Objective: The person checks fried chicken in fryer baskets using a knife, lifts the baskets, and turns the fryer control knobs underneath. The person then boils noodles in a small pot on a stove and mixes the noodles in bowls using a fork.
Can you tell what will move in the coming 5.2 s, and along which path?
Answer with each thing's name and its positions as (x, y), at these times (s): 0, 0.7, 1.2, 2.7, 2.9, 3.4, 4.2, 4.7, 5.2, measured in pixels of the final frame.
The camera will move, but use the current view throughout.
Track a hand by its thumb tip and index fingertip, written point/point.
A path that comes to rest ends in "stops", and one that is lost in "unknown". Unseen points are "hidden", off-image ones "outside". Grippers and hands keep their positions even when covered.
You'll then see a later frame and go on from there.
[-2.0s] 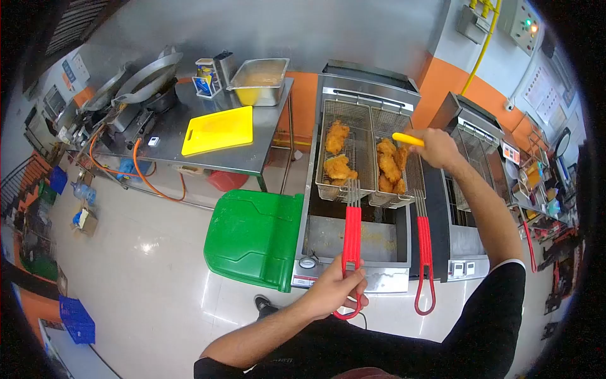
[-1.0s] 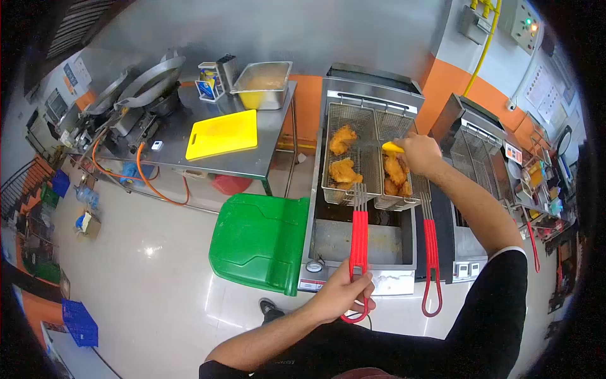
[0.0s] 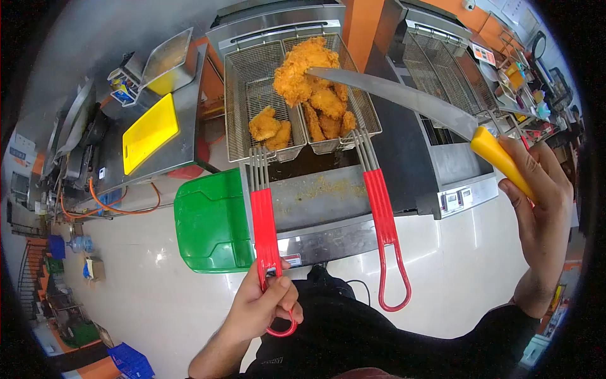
knife with yellow handle: (445, 116) (400, 50) (419, 61) (320, 126) (248, 141) (230, 152) (229, 107) (227, 99) (239, 109)
wire fryer basket with red handle: (262, 118) (260, 117) (254, 121) (275, 140) (276, 138) (270, 139) (272, 139) (271, 140) (274, 144)
large fried chicken piece: (303, 72) (320, 88) stops
fried chicken piece: (264, 124) (264, 124) (268, 121) (276, 144) (275, 144) (275, 141) (267, 116) (268, 126) (267, 128)
fried chicken piece: (279, 137) (279, 137) (281, 128) (289, 157) (288, 160) (280, 162) (281, 158) stops
left hand: (286, 278)/(287, 265) (286, 279)/(288, 267) (254, 297)/(248, 277) (295, 265)/(289, 251) (300, 270)/(294, 252) (296, 270)/(289, 260) (295, 267)/(289, 255) (293, 259)/(288, 249) (298, 250)/(292, 245)
right hand: (508, 181)/(510, 142) (454, 47)/(427, 29) (472, 102)/(465, 62) (419, 141)/(405, 113) (344, 130)/(335, 120) (291, 143)/(289, 134) (268, 101)/(265, 96) (266, 93)/(267, 89) (323, 105)/(316, 90)

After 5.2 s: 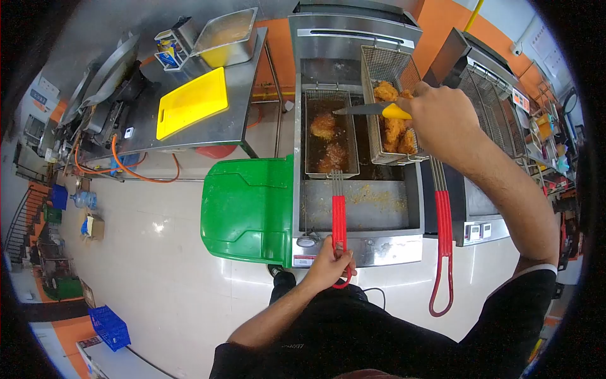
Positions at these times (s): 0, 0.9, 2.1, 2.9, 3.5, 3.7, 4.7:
knife with yellow handle: (377, 109) (455, 88) (434, 93) (190, 100) (193, 108) stops
left hand: (350, 252)/(344, 246) (272, 308)/(270, 308) (270, 334)/(270, 335) (224, 307)/(225, 307) (207, 326)/(207, 325) (205, 305)/(206, 305) (275, 372)/(271, 370)
right hand: (425, 127)/(421, 111) (494, 117)/(492, 97) (466, 112)/(460, 95) (194, 122)/(185, 108) (183, 138)/(198, 123) (176, 214)/(179, 199) (385, 253)/(379, 257)

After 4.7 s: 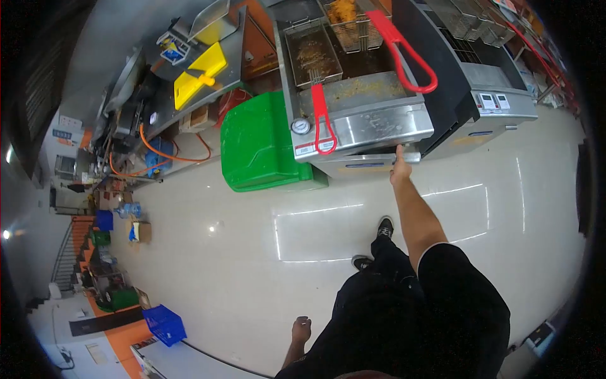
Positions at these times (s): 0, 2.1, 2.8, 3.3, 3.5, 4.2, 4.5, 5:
steel fryer cabinet door: (367, 166) (322, 233) (329, 232) (366, 215) (372, 202) (373, 181) (366, 178) (364, 172)
left hand: (309, 319)/(306, 318) (302, 270)/(296, 265) (330, 250)/(312, 248) (394, 245)/(385, 241) (410, 221)/(409, 216) (417, 185)/(422, 173) (409, 188)/(417, 173) (330, 297)/(324, 289)
right hand: (401, 147)/(398, 156) (367, 171)/(366, 172) (376, 202)/(376, 199) (391, 189)/(391, 185) (408, 180)/(409, 175) (409, 181)/(411, 176) (405, 192)/(406, 187) (411, 156)/(401, 159)

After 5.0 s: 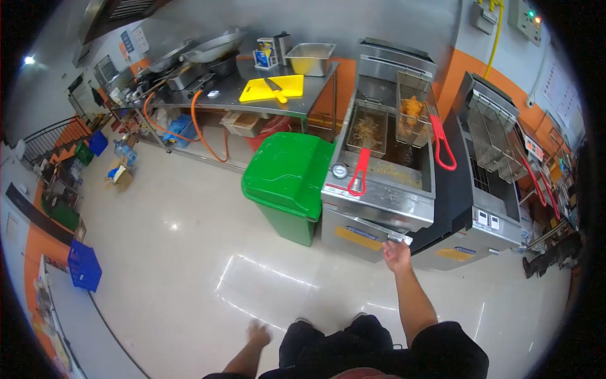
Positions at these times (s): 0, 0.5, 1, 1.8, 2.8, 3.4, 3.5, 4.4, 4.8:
left hand: (270, 333)/(267, 325) outside (227, 323)/(230, 326) (139, 238)/(144, 249) (109, 178)/(108, 184) (109, 122)/(109, 123) (110, 122)/(111, 123) (122, 98)/(122, 100) (122, 99)/(122, 100)
right hand: (405, 239)/(396, 239) (407, 228)/(398, 228) (348, 255)/(349, 260) (215, 199)/(220, 203) (150, 137)/(152, 139) (114, 99)/(114, 98) (113, 98)/(113, 97) (119, 97)/(119, 96) (124, 91)/(124, 91)

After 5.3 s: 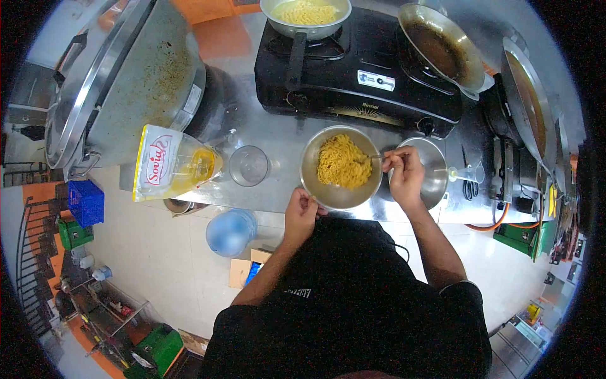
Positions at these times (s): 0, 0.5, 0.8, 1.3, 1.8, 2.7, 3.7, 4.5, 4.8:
metal fork: (375, 156) (375, 167) (377, 165) (403, 114) (335, 5) outside outside (330, 3) outside
left hand: (315, 197)/(313, 199) (313, 217)/(312, 217) (269, 124)/(273, 116) (296, 60)/(288, 64) (303, 54)/(303, 62) (302, 55)/(304, 65) (298, 52)/(302, 62) stops
right hand: (395, 155)/(392, 155) (399, 172)/(399, 167) (400, 175)/(394, 171) (460, 118)/(458, 113) outside outside outside outside outside

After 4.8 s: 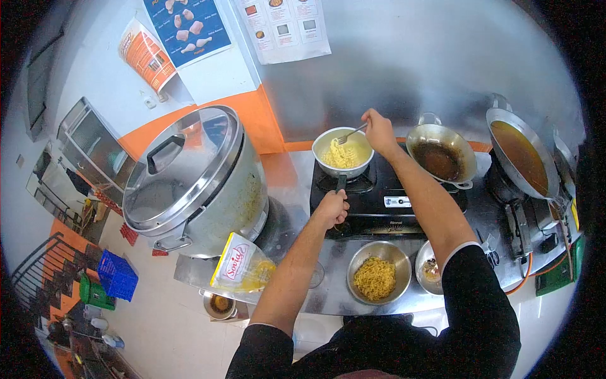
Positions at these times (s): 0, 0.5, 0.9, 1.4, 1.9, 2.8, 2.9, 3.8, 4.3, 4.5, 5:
metal fork: (353, 132) (354, 146) (341, 140) (359, 145) (357, 140) (355, 144) (355, 140) (352, 148) (340, 147) (353, 137) (355, 142)
right hand: (371, 122)/(367, 117) (370, 138)/(368, 135) (352, 129)/(347, 127) (370, 134)/(368, 131) (376, 128)/(372, 125) (371, 141)/(368, 138) (374, 137)/(370, 134) (371, 141)/(366, 138) (352, 138)/(348, 136) (360, 131)/(359, 130) (369, 134)/(366, 135)

